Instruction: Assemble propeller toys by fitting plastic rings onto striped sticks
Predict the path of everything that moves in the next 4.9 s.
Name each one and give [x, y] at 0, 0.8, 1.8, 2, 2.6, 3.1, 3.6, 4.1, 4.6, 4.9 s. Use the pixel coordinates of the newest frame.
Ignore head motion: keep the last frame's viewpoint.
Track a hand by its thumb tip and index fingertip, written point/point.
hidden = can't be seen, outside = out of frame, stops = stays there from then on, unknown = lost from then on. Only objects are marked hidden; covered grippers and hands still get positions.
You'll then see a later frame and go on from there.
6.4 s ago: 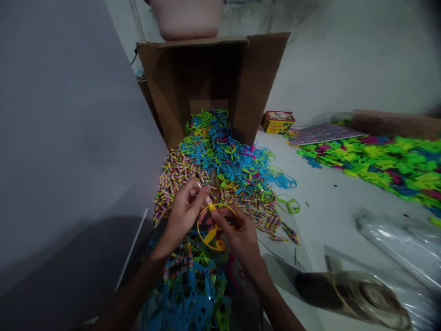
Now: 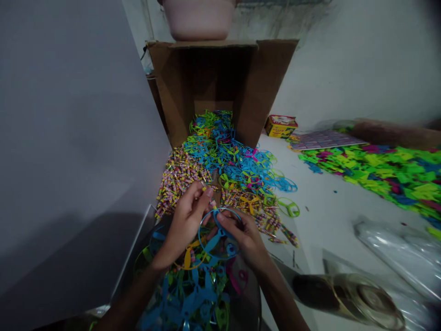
blue propeller ring: [220, 234] [219, 234] [190, 242] hidden hidden hidden hidden hidden hidden hidden
yellow propeller ring: [249, 203] [249, 203] [255, 188] [241, 194] [225, 209] [220, 222] [220, 228] [211, 233] [162, 290] [162, 290]
striped stick: hidden hidden hidden [201, 171] [201, 189] [205, 194] [206, 199] [193, 205] [177, 249] [177, 249]
left hand: [213, 191]/[209, 198] [210, 194]/[203, 210] [212, 189]/[210, 185] [210, 172]/[209, 170] [209, 184]/[201, 186] [214, 191]/[207, 196] [215, 197]/[211, 210] [199, 204]/[195, 220] [195, 194]/[197, 196] [203, 192]/[200, 190]
right hand: [216, 216]/[212, 223] [207, 219]/[203, 223] [268, 187]/[258, 188] [247, 187]/[243, 186] [223, 207]/[229, 205] [215, 213]/[212, 212] [214, 217]/[212, 216] [204, 228]/[198, 224] [229, 189]/[229, 188] [240, 178]/[239, 181]

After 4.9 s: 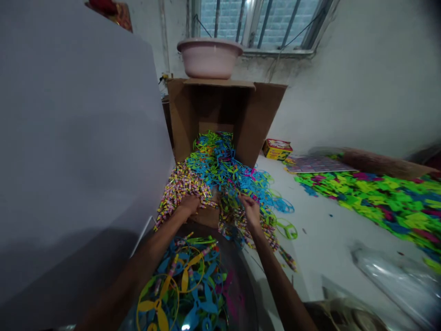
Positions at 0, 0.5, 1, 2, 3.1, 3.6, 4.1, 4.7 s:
green propeller ring: hidden [224, 222] [223, 234] [222, 244] [215, 264] [214, 250] [213, 237] [201, 247]
striped stick: hidden [209, 199] [211, 208] [204, 210] [198, 275] [208, 273] [218, 270] [206, 290]
left hand: [203, 207]/[201, 206] [215, 199]/[211, 196] [216, 205]/[213, 211] [212, 209]/[205, 219] [195, 269]/[202, 265] unknown
right hand: [239, 196]/[238, 199] [224, 210]/[225, 207] [220, 221]/[220, 224] [212, 227]/[212, 233] [205, 270]/[209, 266] unknown

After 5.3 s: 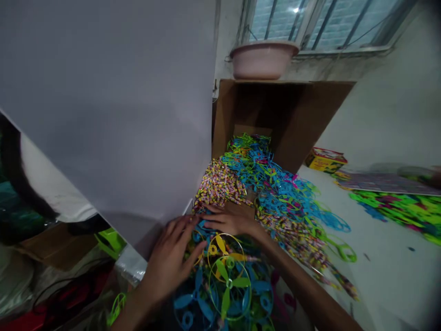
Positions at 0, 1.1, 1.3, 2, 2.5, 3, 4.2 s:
green propeller ring: hidden hidden hidden [276, 187] [244, 201] [240, 204] [242, 208]
striped stick: hidden hidden hidden [218, 180] [218, 177] [227, 181] [231, 188]
left hand: [206, 251]/[204, 228] [220, 285]/[215, 238] [221, 208]/[217, 204] [226, 183]/[224, 177] [235, 177]/[228, 177] [236, 177]/[233, 185] [234, 176]/[230, 191]
right hand: [205, 228]/[196, 217] [249, 262]/[242, 239] [266, 208]/[258, 204] [278, 177]/[274, 182] [243, 188]/[244, 189] [239, 196]/[240, 198] [236, 197]/[238, 201]

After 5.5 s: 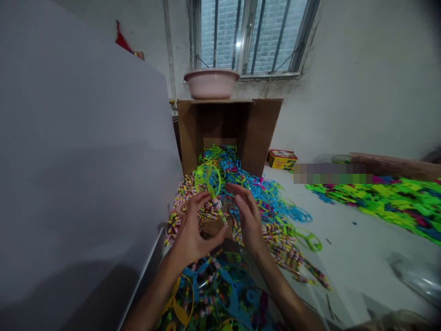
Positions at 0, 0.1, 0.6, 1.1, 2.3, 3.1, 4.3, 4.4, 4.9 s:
green propeller ring: [208, 180] [215, 183] [209, 186] [240, 228] [240, 307] stops
striped stick: [220, 211] [224, 216] [219, 217] [229, 248] hidden hidden hidden hidden hidden
striped stick: hidden hidden hidden hidden [202, 192] [198, 195] [203, 202] [204, 202] [210, 202]
left hand: [223, 226]/[212, 194] [225, 231]/[222, 196] [231, 229]/[222, 202] [234, 263]/[238, 230] [205, 189]/[204, 197] [207, 194]/[203, 202] unknown
right hand: [235, 197]/[230, 187] [232, 197]/[225, 191] [242, 189]/[234, 192] [239, 207]/[242, 208] [216, 205]/[216, 204] [216, 208]/[216, 208] [214, 209]/[216, 215] [214, 209]/[217, 213] [220, 209]/[224, 210]

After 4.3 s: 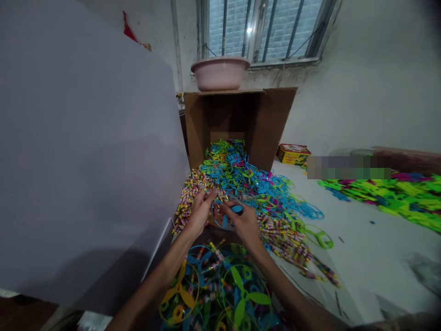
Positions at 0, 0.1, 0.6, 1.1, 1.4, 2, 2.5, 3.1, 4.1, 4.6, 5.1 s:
blue propeller ring: [229, 213] [229, 213] [233, 207] [228, 183] [229, 188] [224, 188] [222, 216] [218, 262] stops
striped stick: [210, 195] [210, 196] [217, 195] [221, 196] [227, 201] [223, 197] hidden hidden [199, 254] stops
right hand: [220, 202]/[222, 209] [220, 202]/[223, 207] [226, 203]/[230, 204] [241, 191]/[245, 186] [238, 193]/[237, 191] [238, 194]/[235, 193] [252, 191]/[247, 189] [238, 207]/[240, 208] [227, 194]/[233, 192] [219, 198]/[220, 197] [219, 198]/[220, 198]

